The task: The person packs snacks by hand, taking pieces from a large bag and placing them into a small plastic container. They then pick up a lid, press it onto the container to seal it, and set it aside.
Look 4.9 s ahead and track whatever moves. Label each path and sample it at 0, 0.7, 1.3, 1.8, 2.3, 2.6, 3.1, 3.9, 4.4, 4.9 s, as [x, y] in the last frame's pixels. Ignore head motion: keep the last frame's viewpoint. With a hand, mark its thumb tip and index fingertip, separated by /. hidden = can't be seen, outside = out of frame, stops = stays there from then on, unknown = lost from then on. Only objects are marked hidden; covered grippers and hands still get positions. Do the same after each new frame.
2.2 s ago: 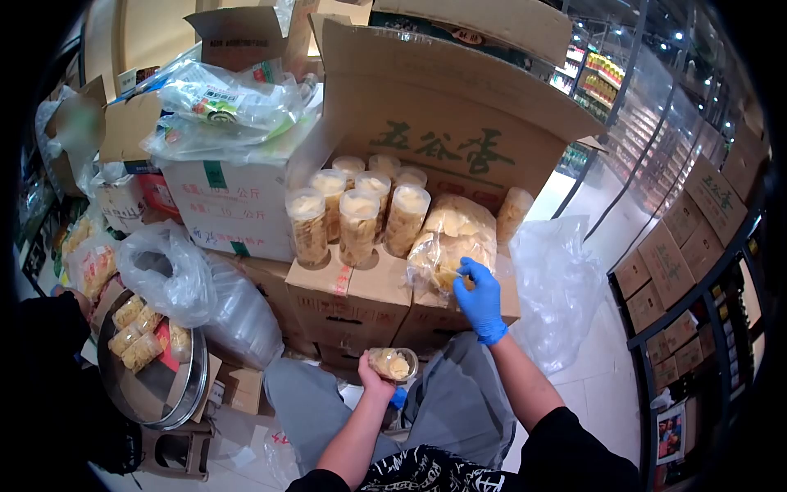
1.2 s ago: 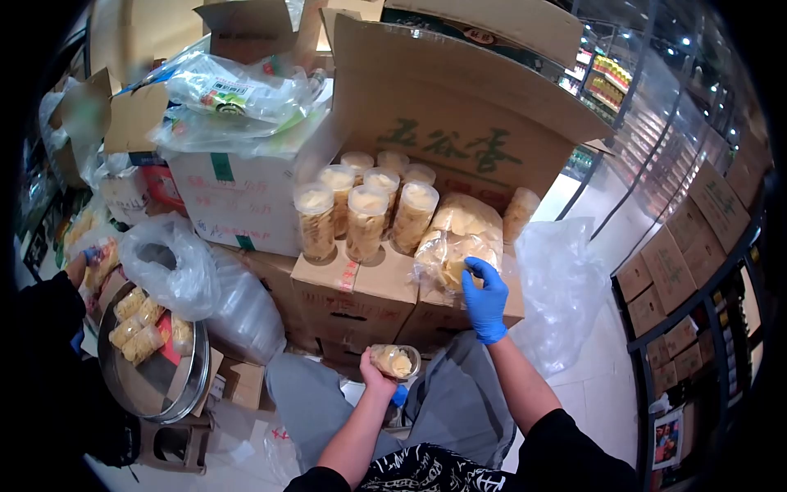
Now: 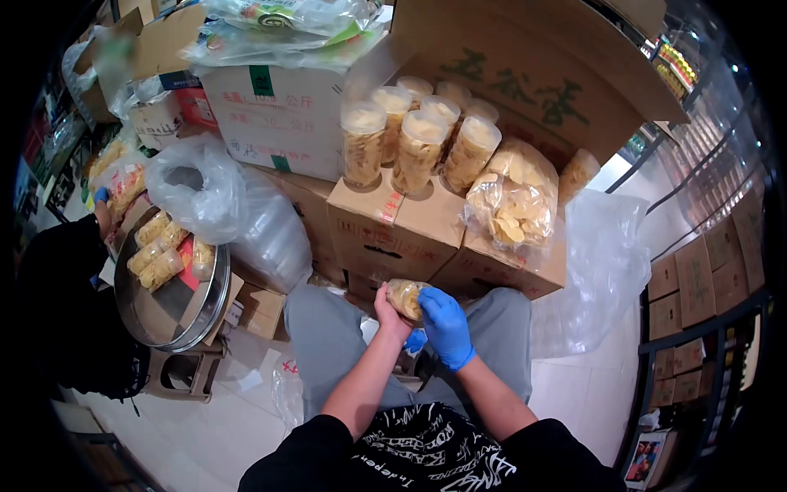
left hand: [385, 280]/[405, 276] [381, 283]/[396, 277] [386, 294]/[395, 293] [389, 293]/[409, 290] [390, 286]/[405, 283] [390, 284]/[405, 281] [389, 284]/[405, 280] [385, 284]/[407, 280] [385, 286]/[404, 281] [385, 284]/[401, 278]
right hand: [425, 306]/[422, 295] [416, 313]/[415, 307] [406, 326]/[411, 322] [413, 316]/[415, 314] [517, 249]/[524, 237] [508, 232]/[520, 220] [523, 229]/[529, 221] [424, 301]/[429, 299] [415, 300]/[418, 294] [425, 305]/[427, 295]

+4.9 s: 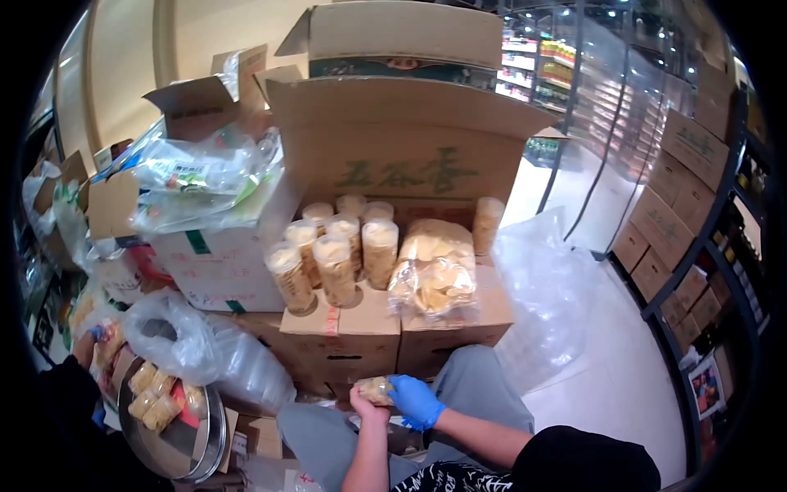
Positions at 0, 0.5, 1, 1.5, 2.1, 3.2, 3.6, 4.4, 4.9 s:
right hand: [391, 388]/[391, 380] [386, 404]/[388, 395] [372, 412]/[375, 392] [373, 412]/[374, 388] [384, 409]/[382, 389] [368, 420]/[365, 392] [380, 423]/[368, 400] [390, 425]/[384, 400] [416, 403]/[408, 386]

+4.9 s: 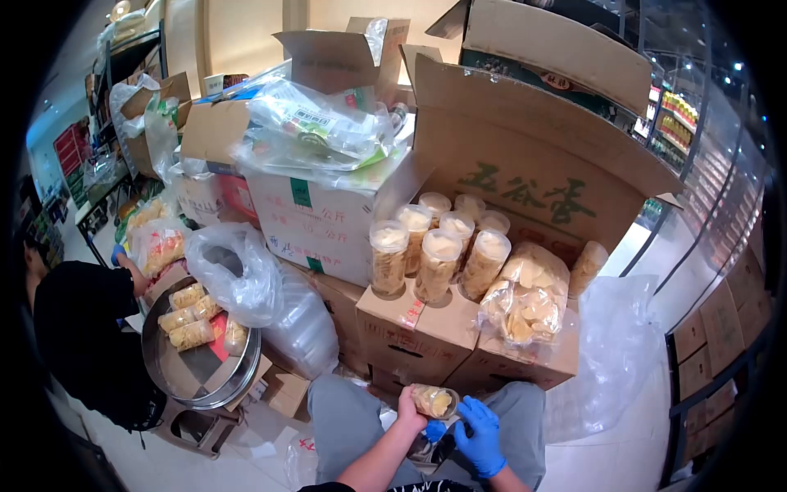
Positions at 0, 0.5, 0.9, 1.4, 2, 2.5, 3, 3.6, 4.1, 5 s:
yellow snack chips: hidden hidden hidden [514, 336] [515, 328] [519, 325] [520, 329] [517, 327] [518, 325] [427, 389]
right hand: [459, 421]/[461, 403] [466, 413]/[460, 405] [487, 395]/[487, 385] [514, 342]/[521, 328] [516, 336]/[520, 319] [528, 326]/[535, 318] [527, 325]/[533, 321] [525, 320]/[530, 321] [527, 318]/[525, 322] [433, 399]/[434, 387]

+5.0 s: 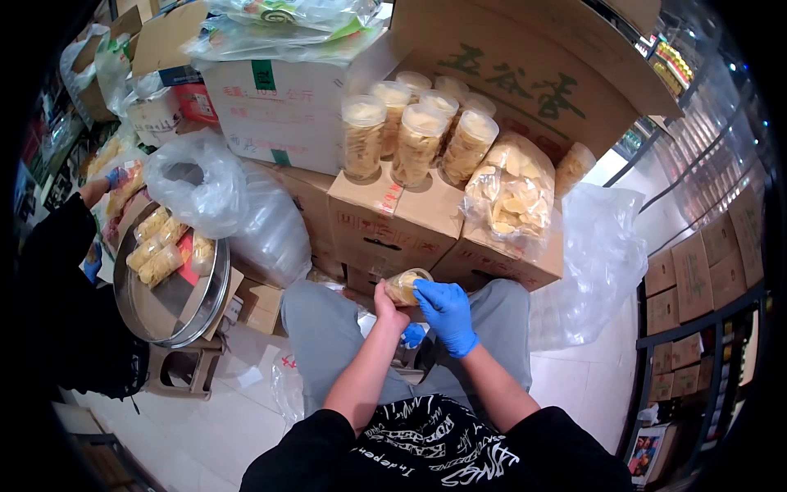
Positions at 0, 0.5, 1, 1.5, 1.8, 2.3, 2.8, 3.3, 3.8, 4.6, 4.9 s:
clear plastic snack container: [407, 288] [411, 289] [404, 297] [397, 304] [394, 310] [389, 291] [404, 293] [403, 299] stops
left hand: [382, 277]/[402, 273] [389, 275]/[407, 273] [384, 281]/[402, 278] [376, 287]/[389, 287] [373, 297]/[388, 294] [364, 281]/[377, 277] [378, 279]/[389, 277] [381, 285]/[382, 291] [379, 289]/[384, 290] [381, 284]/[373, 300] [382, 284]/[375, 301]
right hand: [419, 296]/[419, 282] [416, 298]/[415, 287] [413, 304]/[412, 299] [405, 309]/[405, 307] [408, 318]/[405, 313] [404, 306]/[387, 294] [423, 302]/[411, 287] [421, 295]/[412, 288] stops

